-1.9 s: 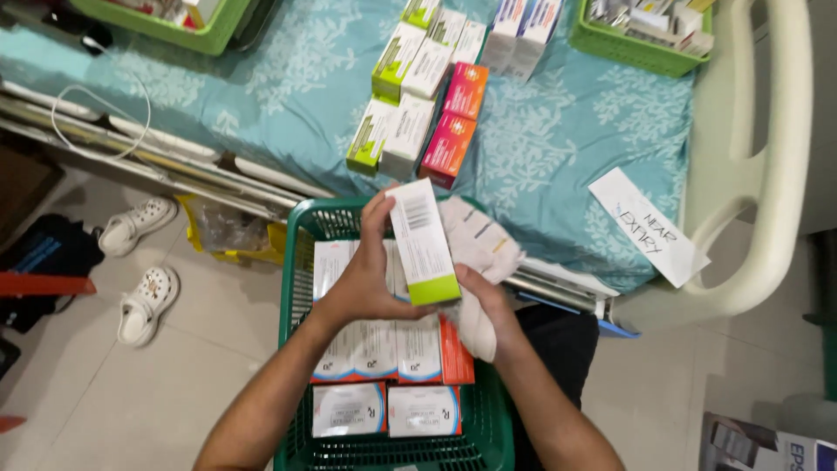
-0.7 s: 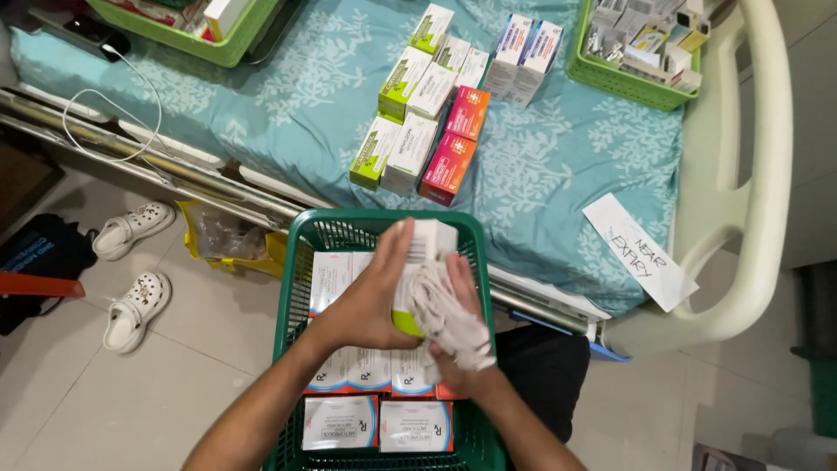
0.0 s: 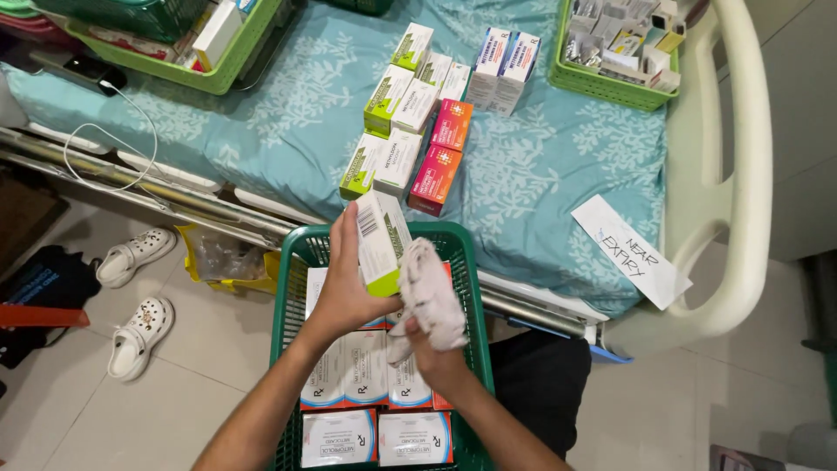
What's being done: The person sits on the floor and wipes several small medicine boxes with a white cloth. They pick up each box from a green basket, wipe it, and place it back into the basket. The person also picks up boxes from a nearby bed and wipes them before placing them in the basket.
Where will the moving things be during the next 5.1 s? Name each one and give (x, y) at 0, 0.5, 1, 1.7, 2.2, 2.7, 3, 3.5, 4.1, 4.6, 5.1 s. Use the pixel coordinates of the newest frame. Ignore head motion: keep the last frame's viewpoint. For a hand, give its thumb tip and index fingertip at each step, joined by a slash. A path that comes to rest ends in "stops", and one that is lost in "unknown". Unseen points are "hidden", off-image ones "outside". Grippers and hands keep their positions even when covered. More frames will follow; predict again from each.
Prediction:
white cloth: (430, 296) (450, 278) (455, 314) (444, 264) (463, 288) (472, 292) (474, 291) (477, 293) (476, 292) stops
green and white Carvedilol box: (383, 243) (386, 261) (361, 239) (358, 250) (330, 295) (337, 272) (339, 275) (335, 274) stops
left hand: (414, 308)/(357, 206) (388, 276)/(375, 227) (356, 255)/(326, 208) (378, 268)/(355, 216) (332, 294)/(336, 263) (326, 291)/(341, 273) (324, 291)/(349, 272) (323, 293)/(340, 271) (410, 186)/(379, 154) (373, 176)/(378, 161) (360, 212)/(359, 167)
right hand: (416, 304)/(425, 260) (430, 284)/(451, 233) (452, 316)/(427, 285) (442, 275)/(448, 241) (464, 286)/(467, 263) (481, 291)/(482, 266) (481, 292)/(483, 268) (488, 292)/(487, 269) (490, 285)/(490, 262) (491, 285)/(491, 264) (484, 283)/(483, 262)

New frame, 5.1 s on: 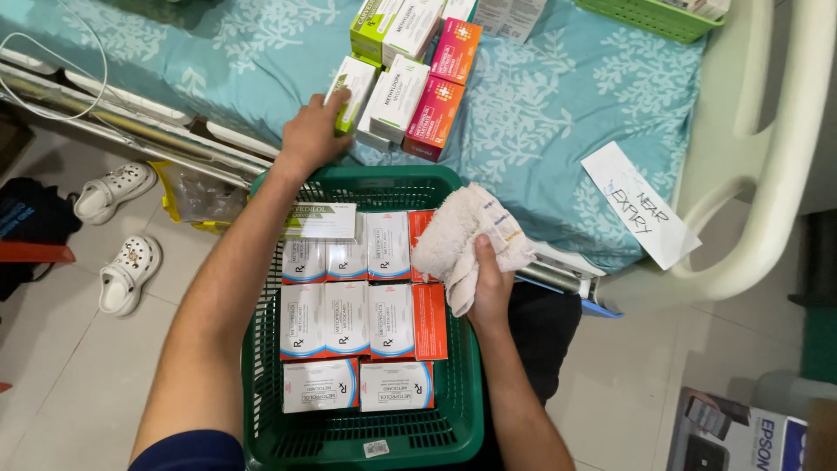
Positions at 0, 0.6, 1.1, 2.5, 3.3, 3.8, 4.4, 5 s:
white cloth: (471, 239) (488, 211) (498, 196) (439, 239) (386, 248) (387, 251) (404, 235) (440, 232)
green and white Carvedilol box: (349, 94) (307, 136) (429, 240) (402, 218) (414, 212) (425, 212) (441, 207) (406, 181)
left hand: (348, 148)/(346, 94) (297, 194)/(259, 132) (429, 266)/(402, 204) (411, 255)/(386, 185) (329, 218)/(373, 196) (373, 239)/(382, 204) (388, 257)/(391, 203) (400, 231)/(390, 165)
right hand: (483, 237)/(483, 213) (513, 214)/(488, 190) (478, 209)/(494, 172) (412, 253)/(441, 208) (366, 284)/(367, 246) (378, 278)/(385, 223) (395, 256)/(402, 215) (431, 245)/(444, 202)

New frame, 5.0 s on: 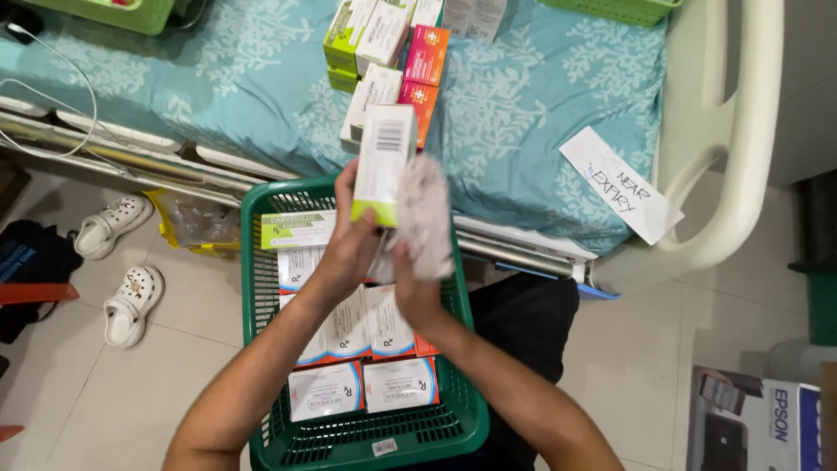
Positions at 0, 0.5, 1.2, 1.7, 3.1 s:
white cloth: (425, 220) (482, 178) (489, 172) (496, 229) (412, 308)
green and white Carvedilol box: (383, 165) (409, 211) (426, 165) (458, 206) (316, 268)
left hand: (386, 219)/(373, 162) (396, 232)/(402, 190) (415, 205)/(400, 156) (442, 282)/(444, 209) (298, 290)/(317, 249)
right hand: (417, 231)/(427, 193) (476, 199)/(468, 169) (483, 197)/(483, 168) (504, 194)/(465, 170) (399, 312)/(410, 277)

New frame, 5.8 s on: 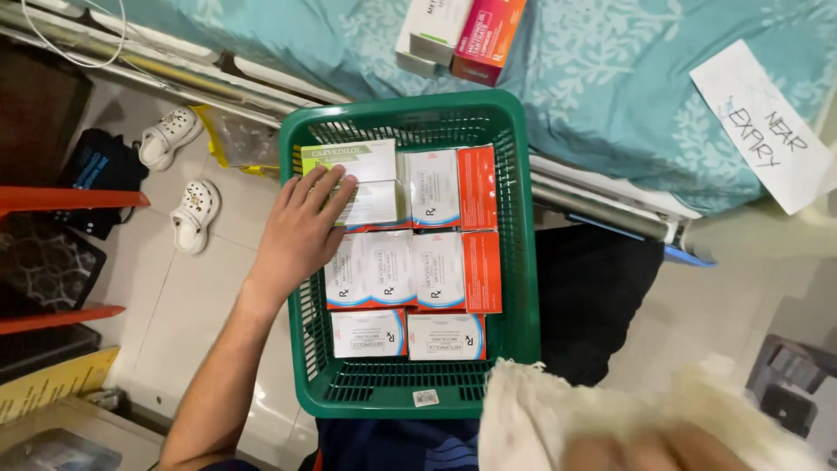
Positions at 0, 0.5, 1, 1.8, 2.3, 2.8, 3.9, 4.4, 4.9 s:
white cloth: (588, 419) (480, 352) (470, 335) (461, 338) (458, 339) (458, 339) (464, 241) (471, 246) (478, 259)
green and white Carvedilol box: (365, 204) (343, 198) stops
left hand: (339, 228)/(352, 180) (332, 235)/(334, 179) (336, 231)/(336, 176) (338, 225)/(341, 170) (338, 228)/(341, 171) (339, 230)/(342, 173) (435, 241)/(425, 184) (413, 69)/(412, 31) outside
right hand: (663, 459)/(656, 450) (517, 378)/(496, 355) (492, 360)/(477, 332) (476, 362)/(467, 336) (473, 363)/(462, 337) (474, 364)/(461, 336) (527, 244)/(478, 220) (493, 244)/(469, 225) (503, 253)/(477, 237)

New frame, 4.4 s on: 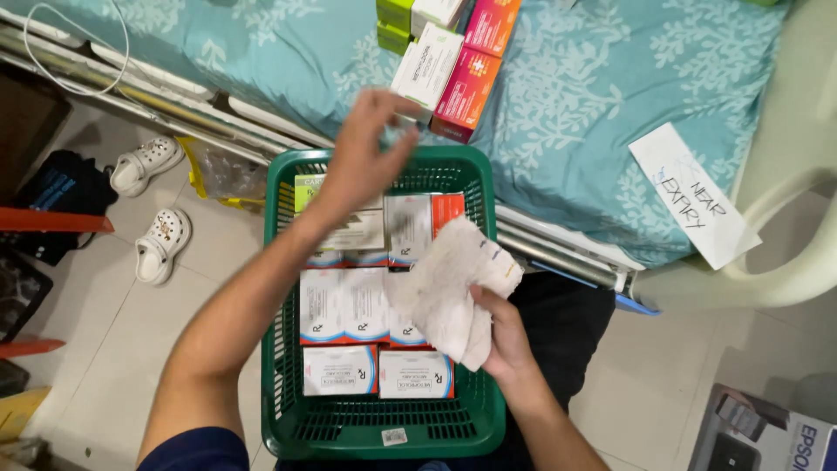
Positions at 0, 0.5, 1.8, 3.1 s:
white cloth: (455, 290) (461, 304) (478, 234) (466, 230)
green and white Carvedilol box: (396, 10) outside (441, 414) outside
left hand: (413, 135)/(415, 106) (398, 31)/outside (432, 304)/(419, 239) (425, 309)/(407, 253)
right hand: (475, 290)/(453, 272) (484, 299)/(461, 284) (466, 263)/(472, 223) (449, 271)/(449, 219)

